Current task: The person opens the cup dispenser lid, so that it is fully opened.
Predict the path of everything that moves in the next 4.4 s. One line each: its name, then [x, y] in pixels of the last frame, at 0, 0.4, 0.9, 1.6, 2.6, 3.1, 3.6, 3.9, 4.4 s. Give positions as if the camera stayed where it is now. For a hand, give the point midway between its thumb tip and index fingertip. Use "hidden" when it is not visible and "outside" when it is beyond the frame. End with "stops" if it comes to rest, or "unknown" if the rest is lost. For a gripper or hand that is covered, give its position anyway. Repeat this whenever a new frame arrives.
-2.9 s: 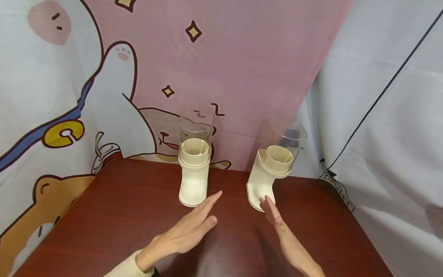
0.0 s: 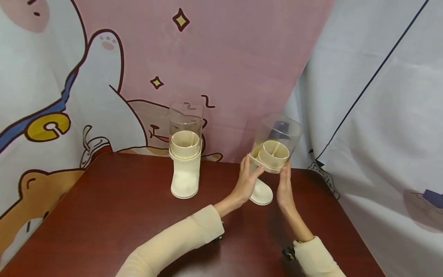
cream cup dispenser base: [265, 170] [266, 171] [264, 171] [260, 179] [244, 213] [239, 218] stops
clear dispenser lid: [277, 140] [280, 142] [279, 141] [275, 148] [256, 179] [250, 185] [248, 182] [248, 180] [251, 180]
left hand: [260, 159] [267, 174] [264, 149] [263, 162] [243, 196] [235, 203] stops
right hand: [292, 161] [292, 159] [292, 151] [279, 164] [261, 198] [260, 200] [266, 178] [266, 177] [270, 182]

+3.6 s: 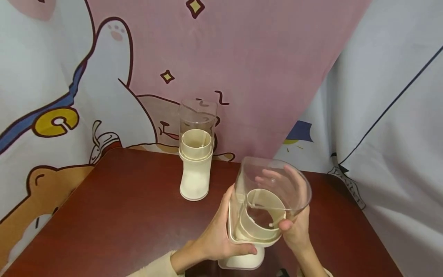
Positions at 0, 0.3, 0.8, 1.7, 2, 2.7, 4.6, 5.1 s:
clear dispenser lid: [271, 197] [271, 194] [274, 195] [294, 192] [343, 172] [327, 189] stops
left hand: [251, 217] [252, 216] [252, 217] [253, 219] [253, 219] [252, 220] [244, 201] [245, 229]
right hand: [291, 191] [290, 190] [295, 196] [326, 185] [389, 172] [342, 180] [271, 201] [272, 190]

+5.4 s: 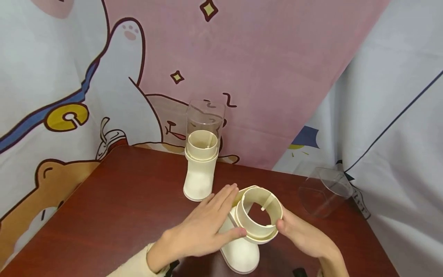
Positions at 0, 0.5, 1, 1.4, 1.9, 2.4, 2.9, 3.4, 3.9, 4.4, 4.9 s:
cream cup dispenser base: [251, 229] [251, 229] [247, 221] [268, 207] [287, 187] [290, 182] stops
left hand: [246, 209] [250, 209] [251, 204] [274, 191] [296, 173] [299, 166] [299, 164] [275, 177] [233, 187] [187, 178] [174, 155]
right hand: [272, 206] [281, 189] [275, 190] [300, 177] [319, 162] [322, 161] [324, 163] [325, 181] [303, 192] [280, 185] [254, 166]

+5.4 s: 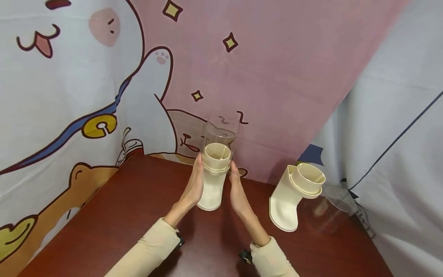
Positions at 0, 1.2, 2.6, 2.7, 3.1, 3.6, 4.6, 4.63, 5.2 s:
cream cup dispenser base: [214, 175] [221, 178] [220, 192] [220, 196] [219, 209] [218, 214] stops
clear dispenser lid: [221, 141] [227, 147] [229, 158] [230, 161] [228, 174] [229, 178] [232, 178] stops
left hand: [204, 157] [212, 162] [219, 170] [219, 174] [217, 187] [216, 192] [221, 201] stops
right hand: [240, 165] [248, 163] [230, 178] [230, 182] [230, 195] [230, 200] [239, 185] stops

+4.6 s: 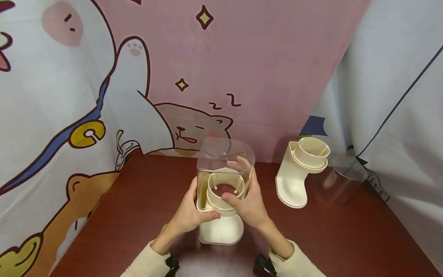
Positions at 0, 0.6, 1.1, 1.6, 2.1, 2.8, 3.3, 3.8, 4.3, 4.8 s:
clear dispenser lid: [226, 170] [226, 170] [225, 169] [228, 164] [265, 153] [251, 166] [255, 169] stops
left hand: [219, 193] [218, 191] [218, 192] [220, 192] [219, 193] [219, 193] [220, 192] [216, 186] [218, 195] [213, 176]
right hand: [234, 175] [236, 176] [236, 176] [240, 172] [276, 150] [260, 168] [259, 175] [261, 177] [237, 174] [238, 179]

